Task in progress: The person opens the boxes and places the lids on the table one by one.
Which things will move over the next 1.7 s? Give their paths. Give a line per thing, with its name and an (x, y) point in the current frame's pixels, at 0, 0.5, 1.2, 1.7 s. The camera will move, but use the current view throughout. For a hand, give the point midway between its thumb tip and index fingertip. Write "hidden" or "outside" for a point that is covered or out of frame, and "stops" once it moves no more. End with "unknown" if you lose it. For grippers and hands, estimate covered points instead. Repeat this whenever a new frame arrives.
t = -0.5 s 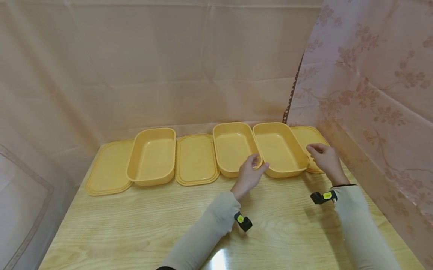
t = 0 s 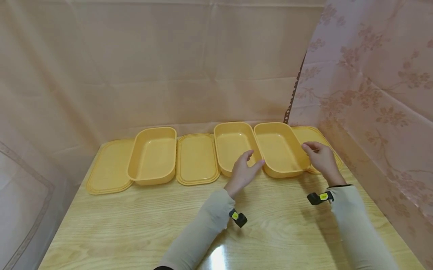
left hand: (259, 155) (252, 152) (242, 149) (236, 147)
right hand: (305, 143) (298, 143) (290, 144) (283, 147)

